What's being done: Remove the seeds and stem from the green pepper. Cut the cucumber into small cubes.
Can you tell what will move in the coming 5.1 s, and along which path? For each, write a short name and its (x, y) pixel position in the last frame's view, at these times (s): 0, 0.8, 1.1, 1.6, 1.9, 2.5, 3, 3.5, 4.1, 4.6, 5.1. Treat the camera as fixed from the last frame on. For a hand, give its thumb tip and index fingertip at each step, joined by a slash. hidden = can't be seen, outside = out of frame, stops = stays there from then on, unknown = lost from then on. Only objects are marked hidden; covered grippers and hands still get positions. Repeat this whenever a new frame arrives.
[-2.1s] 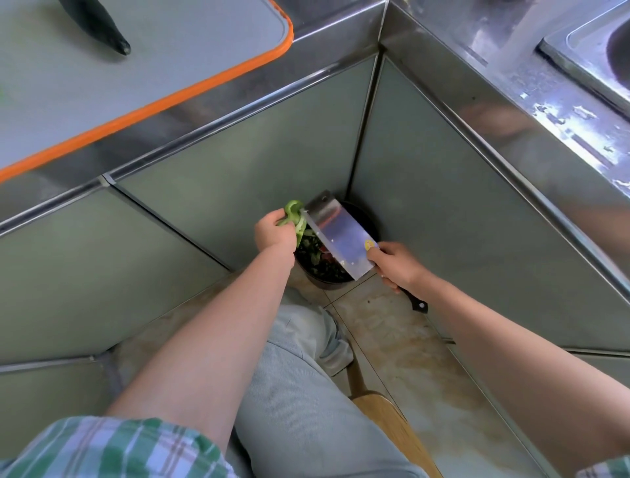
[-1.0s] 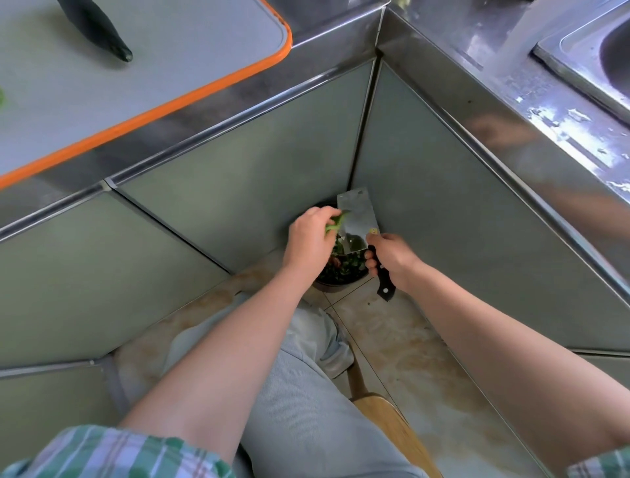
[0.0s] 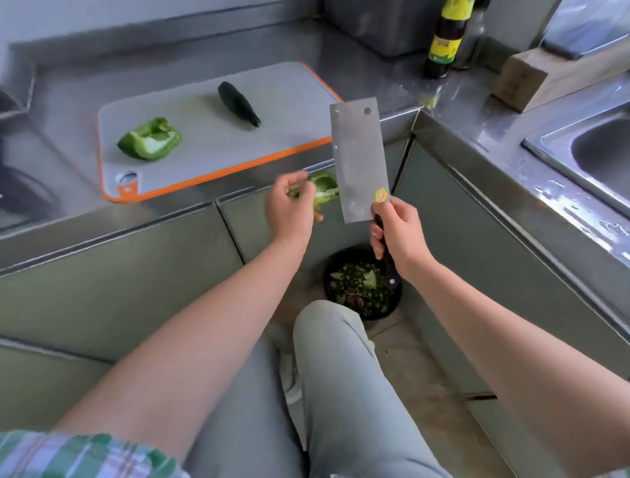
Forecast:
cleaver with black handle: (364, 177) (216, 66) (226, 74) (290, 90) (271, 65) (255, 91) (254, 71) (325, 83) (408, 119) (412, 134) (366, 96)
green pepper half: (319, 189) (136, 124) (145, 121) (132, 125) stops
green pepper half: (150, 140) (150, 140) (170, 145) (152, 142) stops
dark green cucumber: (238, 103) (238, 103) (238, 103) (247, 112) (239, 108) (237, 112) (234, 111) (220, 118) stops
cucumber end piece: hidden hidden hidden hidden hidden hidden hidden (272, 97) (364, 209) hidden hidden
left hand: (306, 187)/(308, 178) (98, 101)/(104, 104) (152, 110)/(122, 110) (232, 111)/(252, 98) (247, 119)/(232, 103) (247, 123)/(237, 113) (241, 114)/(229, 108) (266, 95)/(267, 94) (370, 195)/(364, 206) (360, 202)/(360, 204) (317, 140)/(325, 149)
right hand: (375, 206)/(376, 216) (228, 72)/(232, 98) (243, 81)/(242, 96) (302, 87)/(300, 103) (290, 70)/(294, 83) (278, 88)/(277, 100) (273, 83)/(275, 95) (334, 96)/(333, 99) (406, 142)/(414, 145) (414, 157)/(420, 160) (367, 123)/(376, 125)

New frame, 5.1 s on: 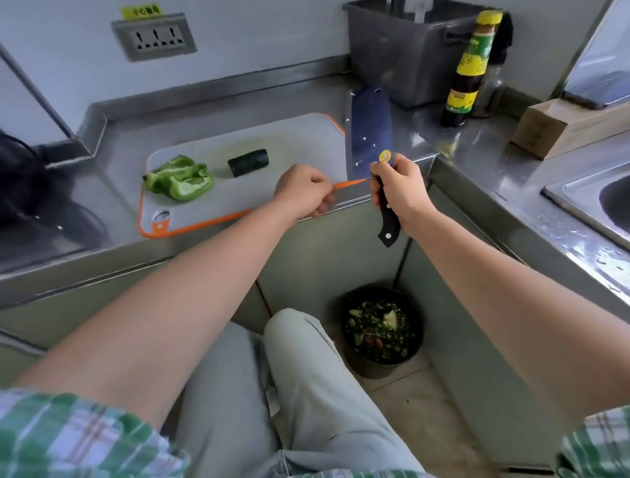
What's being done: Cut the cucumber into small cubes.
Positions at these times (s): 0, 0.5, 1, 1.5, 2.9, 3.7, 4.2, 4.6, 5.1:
cleaver with black handle: (374, 148) (299, 137) (275, 142) (276, 135) (263, 151) (263, 149) (260, 150) (277, 124) (303, 141)
dark green cucumber: (248, 163) (254, 157) (265, 165) (265, 167) (260, 167) (253, 170) (250, 172) hidden hidden
cucumber half: hidden hidden hidden hidden hidden hidden hidden (238, 162) (223, 161)
left hand: (328, 186)/(336, 194) (253, 156)/(244, 158) (263, 157)/(258, 164) (262, 160)/(256, 169) (261, 161)/(253, 166) (248, 157)/(251, 171) (245, 167)/(246, 175) (233, 157)/(232, 166) (281, 148)/(259, 157)
right hand: (375, 172)/(383, 174) (310, 145)/(310, 148) (290, 154)/(291, 153) (288, 135)/(284, 118) (278, 153)/(261, 130) (281, 152)/(265, 115) (278, 150)/(258, 114) (287, 131)/(282, 90) (311, 146)/(313, 134)

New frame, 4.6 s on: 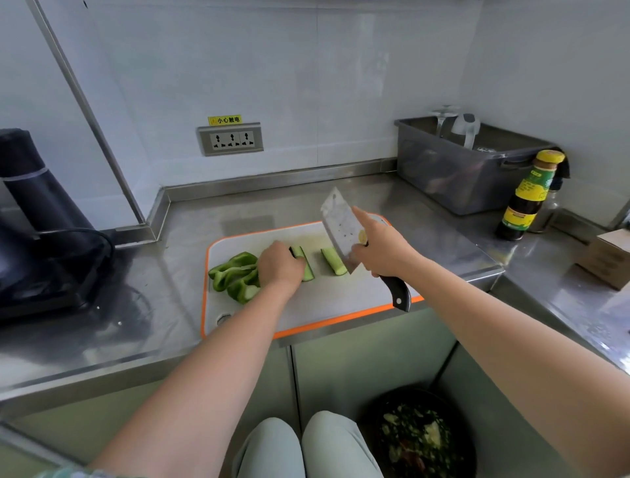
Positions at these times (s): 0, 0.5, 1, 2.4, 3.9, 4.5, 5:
cleaver with black handle: (348, 235) (368, 249) (356, 230) (354, 239) (358, 226) (356, 228) (350, 247)
cucumber half: (301, 263) (285, 261) stops
cucumber half in strips: (334, 261) (340, 262) (341, 238) (337, 247) stops
left hand: (296, 258)/(292, 265) (343, 251)/(317, 256) (341, 234)/(337, 231) (331, 245)/(329, 258) (332, 239)/(330, 240) (335, 238)/(331, 241) (332, 242)/(330, 240)
right hand: (359, 244)/(354, 204) (378, 256)/(377, 242) (370, 246)/(364, 234) (374, 247)/(364, 246) (377, 228)/(357, 199) (374, 231)/(363, 232) (369, 249)/(355, 244)

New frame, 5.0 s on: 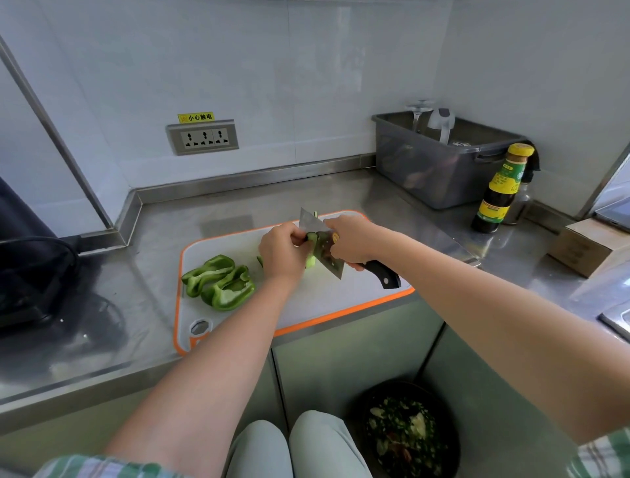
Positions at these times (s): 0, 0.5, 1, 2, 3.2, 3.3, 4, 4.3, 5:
cleaver with black handle: (328, 245) (323, 256) (332, 223) (324, 250) (328, 223) (329, 223) (322, 223) (317, 225) (319, 252)
right hand: (347, 247)/(333, 243) (335, 259)/(328, 243) (352, 227)/(333, 201) (339, 245)/(328, 234) (346, 225)/(326, 192) (347, 224)/(326, 194) (340, 226)/(329, 220) (335, 229)/(326, 224) (332, 249)/(324, 242)

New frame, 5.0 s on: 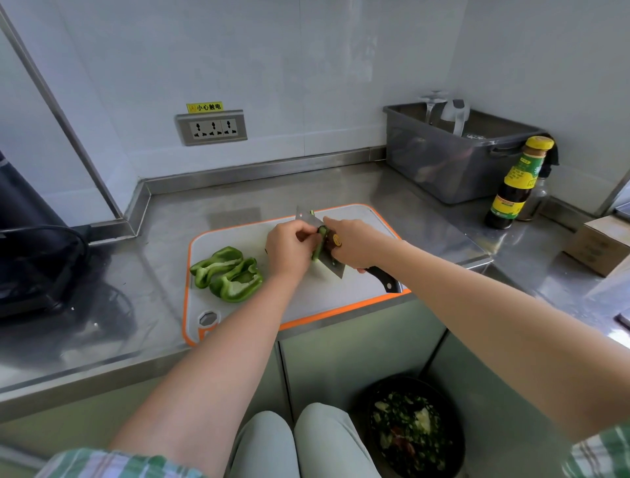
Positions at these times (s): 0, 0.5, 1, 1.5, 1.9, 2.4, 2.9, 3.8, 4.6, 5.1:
cleaver with black handle: (328, 245) (326, 246) (362, 207) (370, 226) (364, 223) (353, 231) (357, 219) (352, 234) stops
cucumber half in strips: (319, 244) (323, 241) (339, 248) (345, 247) (342, 250) stops
left hand: (317, 237)/(316, 232) (318, 248)/(315, 245) (327, 244)/(316, 233) (340, 250)/(343, 237) (338, 253)/(337, 242) (337, 257)/(340, 245) (337, 256)/(335, 247) stops
right hand: (341, 243)/(334, 235) (340, 252)/(335, 222) (376, 214)/(371, 184) (382, 235)/(375, 204) (381, 227)/(368, 199) (370, 235)/(347, 210) (378, 227)/(375, 222) (371, 229)/(362, 220) (361, 233)/(353, 217) (364, 229)/(350, 208)

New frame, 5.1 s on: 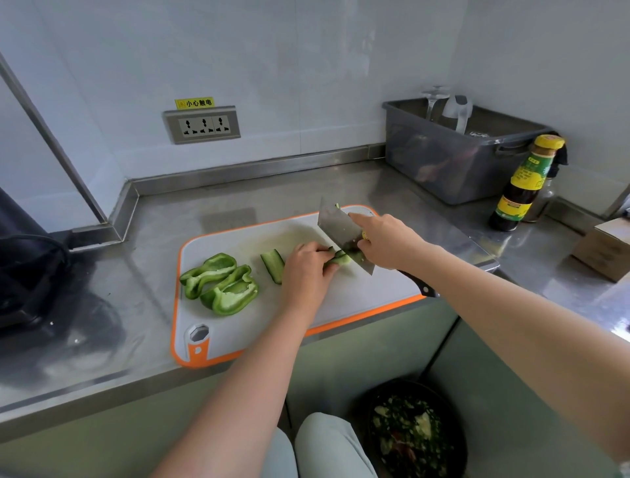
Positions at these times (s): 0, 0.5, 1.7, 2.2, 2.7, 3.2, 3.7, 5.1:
left hand: (336, 263)/(333, 253) (335, 264)/(332, 253) (334, 265)/(332, 253) (333, 264)/(332, 254) (336, 262)/(323, 251) (327, 261)/(324, 256) (326, 264)/(322, 261) (332, 260)/(332, 256)
right hand: (365, 234)/(350, 211) (363, 228)/(353, 200) (355, 235)/(347, 208) (357, 240)/(346, 221) (362, 234)/(352, 209) (354, 233)/(344, 213) (352, 236)/(342, 211) (365, 233)/(356, 204)

